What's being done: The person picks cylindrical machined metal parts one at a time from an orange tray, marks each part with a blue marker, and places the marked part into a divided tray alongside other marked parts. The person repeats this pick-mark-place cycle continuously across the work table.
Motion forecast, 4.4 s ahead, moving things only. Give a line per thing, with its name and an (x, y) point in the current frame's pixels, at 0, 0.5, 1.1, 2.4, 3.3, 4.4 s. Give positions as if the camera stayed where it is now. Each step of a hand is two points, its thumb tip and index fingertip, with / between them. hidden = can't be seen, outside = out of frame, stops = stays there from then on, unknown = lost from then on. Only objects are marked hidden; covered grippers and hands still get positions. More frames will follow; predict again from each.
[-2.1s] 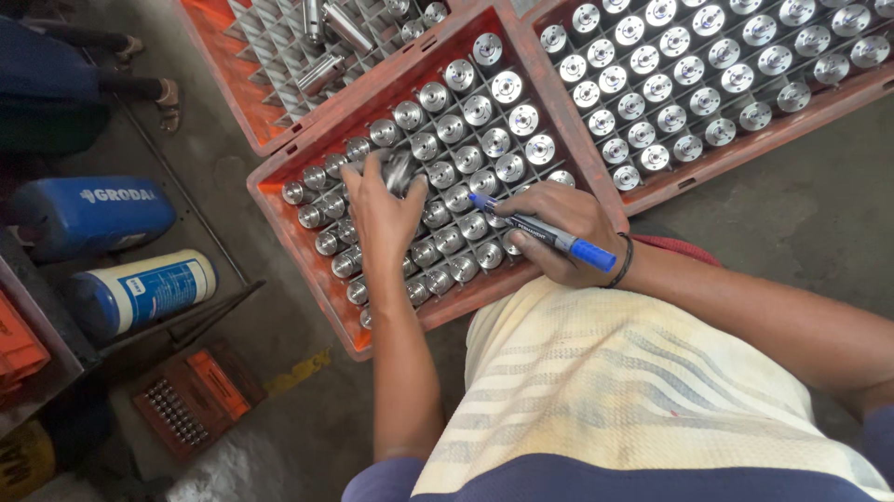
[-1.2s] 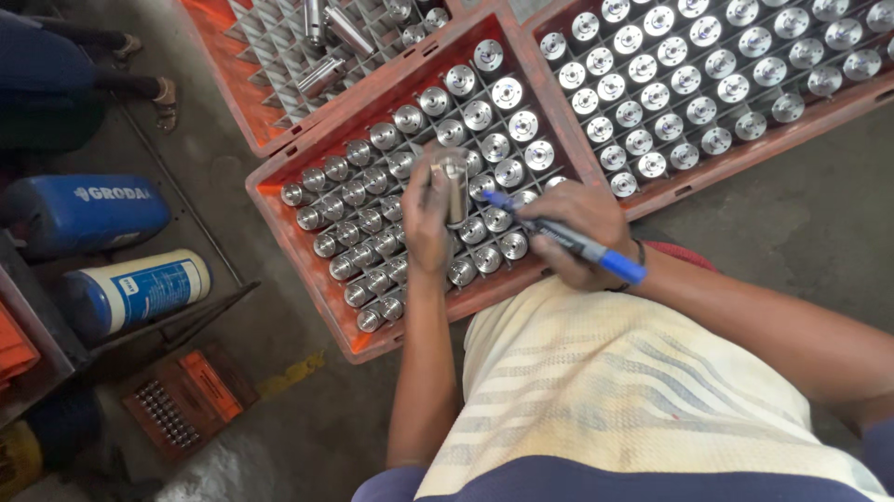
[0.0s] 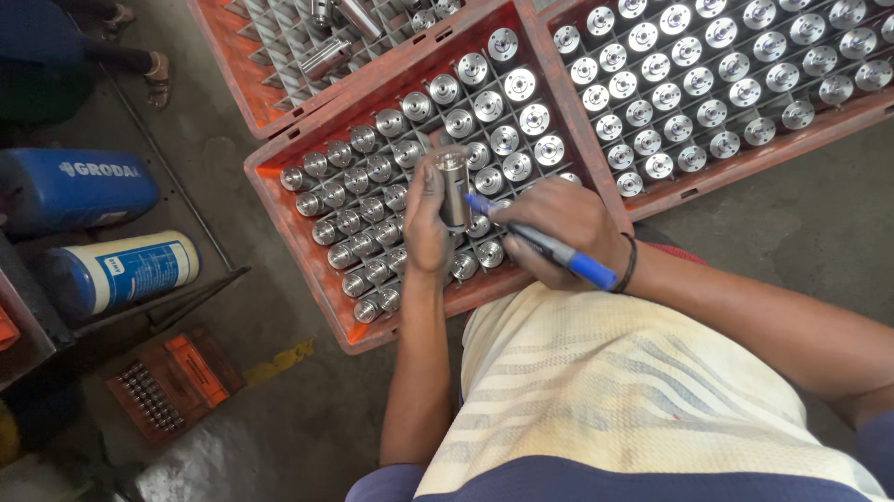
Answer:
blue marker: (542, 243) (540, 248) (555, 224) (558, 234) (530, 264) (507, 279)
machined steel cylinder: (454, 190) (450, 186) (415, 147) stops
left hand: (428, 167)/(458, 149) (433, 165)/(446, 141) (453, 174)/(420, 159) (449, 194)/(408, 165) (427, 183)/(434, 173) (373, 186)/(406, 169)
right hand: (514, 247)/(503, 227) (512, 251)/(500, 229) (526, 224)/(518, 199) (528, 231)/(520, 209) (504, 269)/(492, 249) (486, 273)/(472, 256)

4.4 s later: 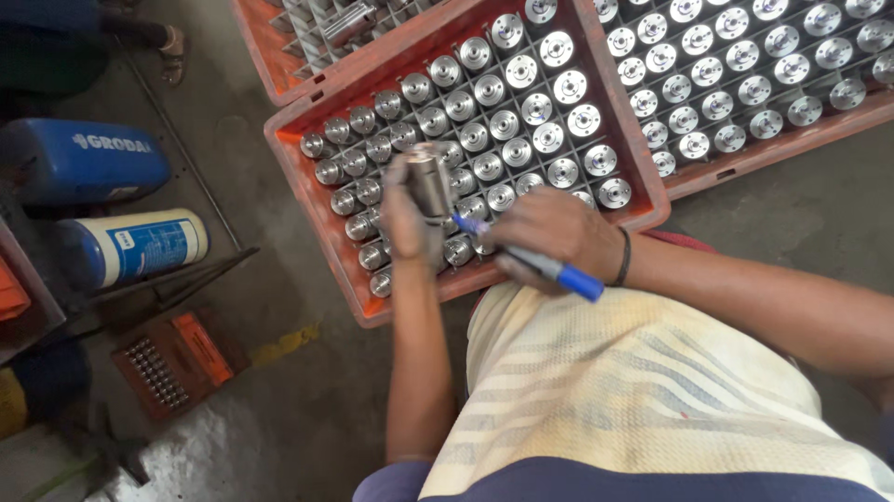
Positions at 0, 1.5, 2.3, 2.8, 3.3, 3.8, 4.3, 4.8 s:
blue marker: (529, 258) (515, 248) (534, 222) (540, 213) (528, 224) (528, 219) (533, 211) (520, 224)
machined steel cylinder: (404, 137) (419, 169) (398, 143) (399, 131) stops
machined steel cylinder: (388, 105) (388, 105) (388, 105) (362, 118) (433, 166) (383, 122) (383, 101) (383, 101)
machined steel cylinder: (362, 120) (362, 120) (362, 120) (362, 120) (362, 120) (348, 123) (333, 126) (428, 167)
left hand: (392, 160)/(427, 144) (383, 140)/(419, 126) (415, 145)/(391, 129) (383, 121)/(355, 104) (418, 143)/(435, 134) (402, 135)/(378, 122) (338, 135)/(321, 110) (405, 145)/(428, 131)
right hand: (507, 252)/(494, 233) (492, 242)/(479, 222) (505, 219)/(494, 197) (507, 212)/(498, 189) (493, 232)/(482, 212) (497, 220)/(486, 197) (498, 214)/(488, 191) (489, 235)/(477, 216)

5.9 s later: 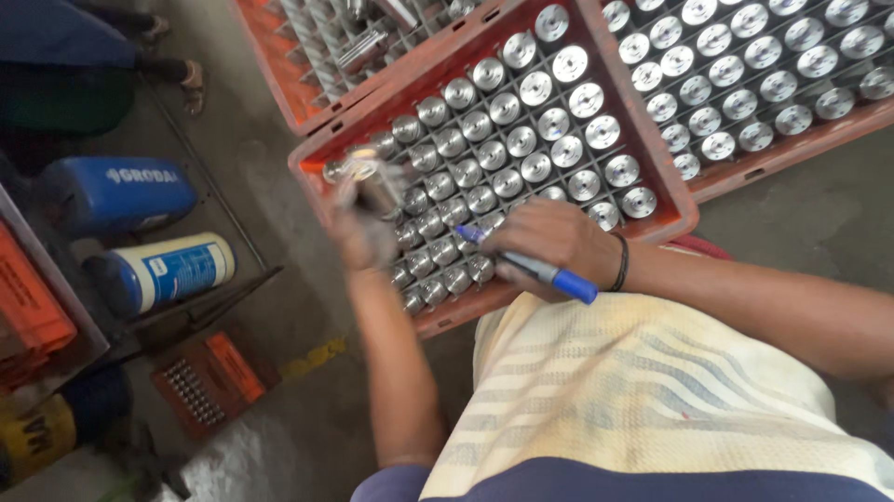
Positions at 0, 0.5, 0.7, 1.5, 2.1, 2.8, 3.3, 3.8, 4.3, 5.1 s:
blue marker: (528, 264) (534, 263) (535, 255) (526, 277) (532, 269) (548, 239) (537, 256) (538, 248) (544, 243) (524, 272)
machined steel cylinder: (372, 184) (447, 204) (428, 202) (403, 199) (372, 195) stops
machined steel cylinder: (415, 201) (412, 202) (411, 203) (405, 207) (438, 220) (396, 216) stops
machined steel cylinder: (392, 215) (392, 215) (392, 215) (392, 215) (392, 215) (361, 223) (442, 216) (382, 210) hidden hidden
machined steel cylinder: (366, 226) (366, 226) (366, 226) (366, 226) (366, 226) (366, 226) (366, 226) (355, 230) (344, 234) (426, 233)
left hand: (357, 176)/(369, 154) (434, 178)/(444, 163) (416, 175)/(424, 168) (379, 194)/(403, 173) (417, 194)/(435, 186) (382, 224)/(357, 202) (415, 194)/(439, 179) (400, 206)/(378, 199) (363, 225)/(332, 214) (406, 215)/(418, 199)
right hand: (502, 261)/(488, 243) (509, 257)/(498, 238) (508, 256)/(494, 238) (501, 272)/(489, 257) (508, 270)/(492, 253) (515, 244)/(500, 225) (504, 266)/(490, 251) (508, 255)/(493, 236) (511, 248)/(499, 228) (498, 282)/(482, 266)

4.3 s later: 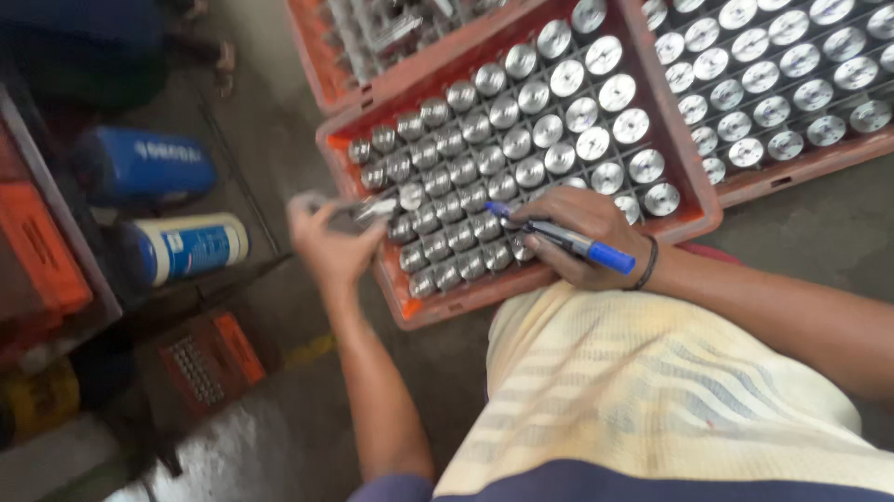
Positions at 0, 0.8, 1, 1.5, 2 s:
blue marker: (562, 237) (538, 265) (543, 256) (547, 243) (517, 245)
machined steel cylinder: (363, 213) (445, 218) (384, 209) hidden hidden
machined steel cylinder: (373, 177) (373, 177) (373, 177) (373, 177) (433, 205)
left hand: (381, 209)/(351, 196) (425, 201)/(437, 187) (406, 199)/(393, 193) (384, 189)/(355, 171) (403, 179)/(427, 165)
right hand: (528, 241)/(518, 219) (512, 273)/(497, 255) (513, 262)/(499, 242) (518, 249)/(507, 229) (493, 256)/(480, 236)

